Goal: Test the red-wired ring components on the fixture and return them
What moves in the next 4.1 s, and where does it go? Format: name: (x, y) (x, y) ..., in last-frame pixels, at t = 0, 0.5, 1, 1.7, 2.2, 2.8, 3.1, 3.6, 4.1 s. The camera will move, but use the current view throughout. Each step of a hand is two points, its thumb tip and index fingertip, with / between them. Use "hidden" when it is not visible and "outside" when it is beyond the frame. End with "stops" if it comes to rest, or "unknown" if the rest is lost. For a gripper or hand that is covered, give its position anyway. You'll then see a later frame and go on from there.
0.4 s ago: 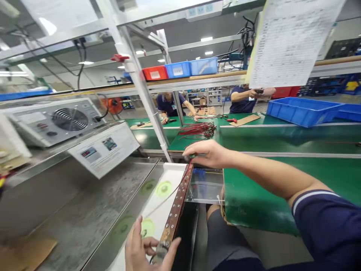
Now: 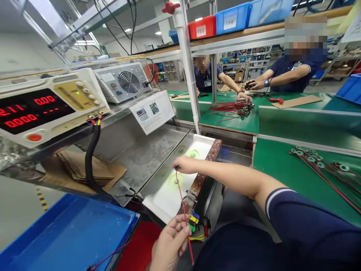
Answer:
ring component with red wire: (183, 205) (165, 206) (158, 197) (171, 191) (174, 192) (180, 191) stops
left hand: (191, 223)/(190, 220) (177, 221)/(177, 218) (173, 211)/(170, 214) (186, 207)/(181, 209) (189, 208)/(184, 211) (192, 211)/(189, 212) (192, 210)/(191, 212) stops

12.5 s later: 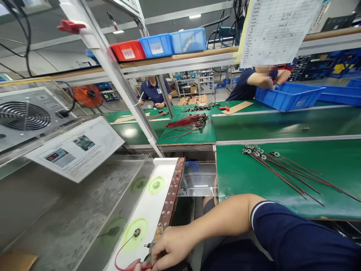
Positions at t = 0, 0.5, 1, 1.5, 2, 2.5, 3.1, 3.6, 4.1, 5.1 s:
ring component with red wire: (117, 256) (118, 252) (115, 262) (119, 261) (125, 260) (131, 257) (136, 252) (137, 250) (137, 249) (136, 253)
right hand: outside/(156, 269) (156, 258)/(153, 262) (155, 260)/(153, 261) (154, 266)/(157, 264) (156, 268)/(156, 270) (156, 240)/(156, 243) (157, 240)/(157, 243) (156, 238)/(157, 242) stops

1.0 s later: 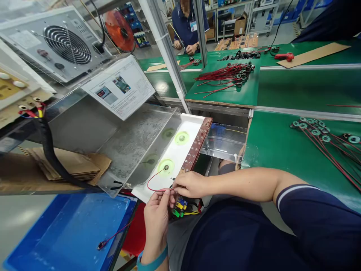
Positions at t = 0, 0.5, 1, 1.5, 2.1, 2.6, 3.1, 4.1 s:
ring component with red wire: (149, 181) (151, 182) (155, 183) (160, 182) (163, 181) stops
left hand: (169, 190)/(169, 193) (171, 192)/(170, 195) (173, 200)/(173, 203) (176, 202)/(175, 205) (176, 201)/(176, 203) (176, 202)/(177, 203) (176, 202)/(176, 205) (174, 202)/(176, 207)
right hand: (176, 191)/(175, 191) (175, 194)/(177, 193) (176, 195)/(176, 196) (177, 178)/(177, 180) stops

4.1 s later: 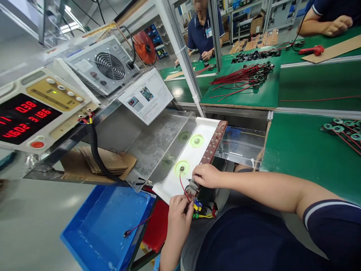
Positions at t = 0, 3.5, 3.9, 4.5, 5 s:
ring component with red wire: hidden (215, 93) (191, 189) (169, 202) (164, 193)
left hand: (191, 201)/(192, 207) (181, 181)/(176, 168) (197, 205)/(202, 202) (174, 214)/(179, 210) (174, 201)/(175, 200)
right hand: (194, 177)/(194, 179) (217, 102)/(207, 100) (171, 161)/(168, 157) unknown

